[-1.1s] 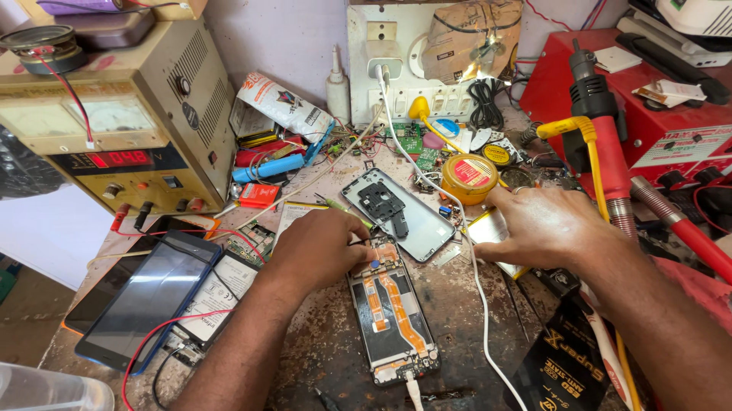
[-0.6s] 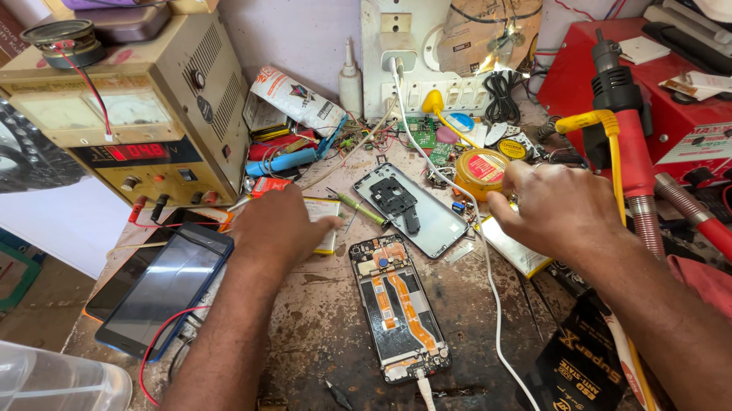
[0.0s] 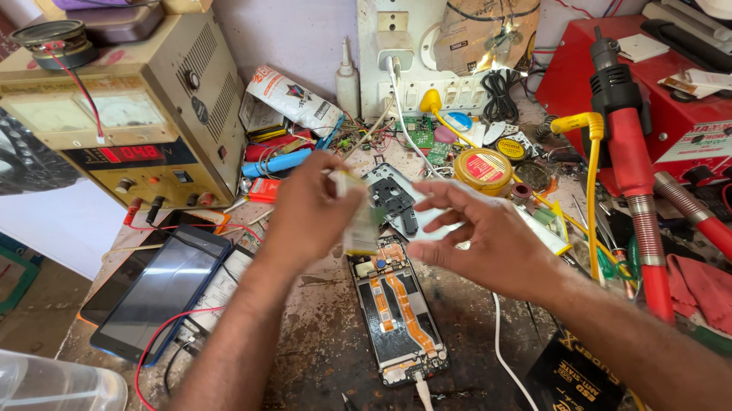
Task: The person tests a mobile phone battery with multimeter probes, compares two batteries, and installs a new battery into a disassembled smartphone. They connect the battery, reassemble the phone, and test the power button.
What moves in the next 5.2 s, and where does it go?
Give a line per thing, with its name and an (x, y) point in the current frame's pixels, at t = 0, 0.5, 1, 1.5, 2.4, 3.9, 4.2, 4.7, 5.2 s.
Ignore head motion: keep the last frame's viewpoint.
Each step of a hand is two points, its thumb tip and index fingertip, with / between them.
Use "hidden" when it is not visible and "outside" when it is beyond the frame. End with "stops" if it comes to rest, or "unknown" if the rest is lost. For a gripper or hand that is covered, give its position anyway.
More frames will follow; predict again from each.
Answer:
silver phone battery with yellow edges: (357, 215) (503, 241) hidden hidden (462, 228) (461, 230) (462, 225) stops
left hand: (365, 188)/(348, 168) (329, 142)/(347, 150) (336, 152)/(351, 158) (336, 154)/(351, 160) (417, 185)/(433, 190) (411, 187)/(417, 203) (403, 172)/(420, 192) (413, 196)/(419, 188) (409, 194)/(416, 194)
right hand: (418, 251)/(421, 187) (564, 255)/(457, 204) outside/(488, 395) unknown

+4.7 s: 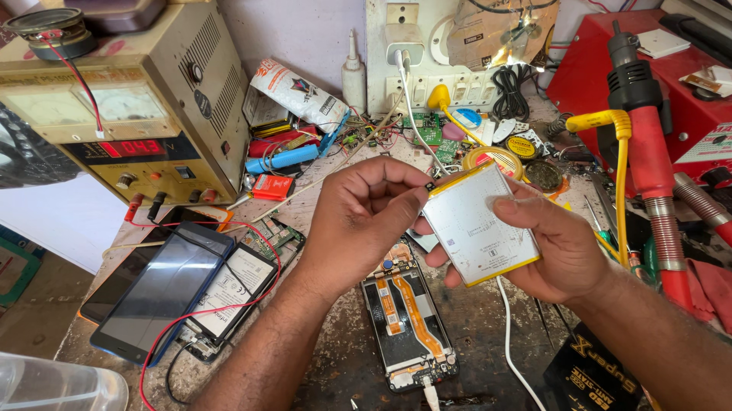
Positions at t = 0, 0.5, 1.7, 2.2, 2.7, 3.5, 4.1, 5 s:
silver phone battery with yellow edges: (479, 225) (477, 226) (334, 211) (323, 231) (340, 237) (331, 259) (337, 259) (346, 258)
white labelled phone battery with yellow edges: (530, 241) (530, 241) (530, 241) (530, 203) (439, 191) (332, 232) (337, 236) (337, 222)
left hand: (420, 196)/(427, 187) (417, 193)/(424, 193) (329, 186)/(332, 168) (315, 206)/(314, 198) (334, 218)/(314, 198) (312, 181)/(312, 173) (330, 234)/(331, 194) (333, 263)/(334, 186)
right hand: (506, 200)/(442, 189) (501, 200)/(438, 193) (492, 232)/(510, 190) (540, 221)/(551, 186) (471, 196)/(463, 176) (350, 267)/(364, 228) (362, 267)/(379, 214) (407, 238)/(400, 236)

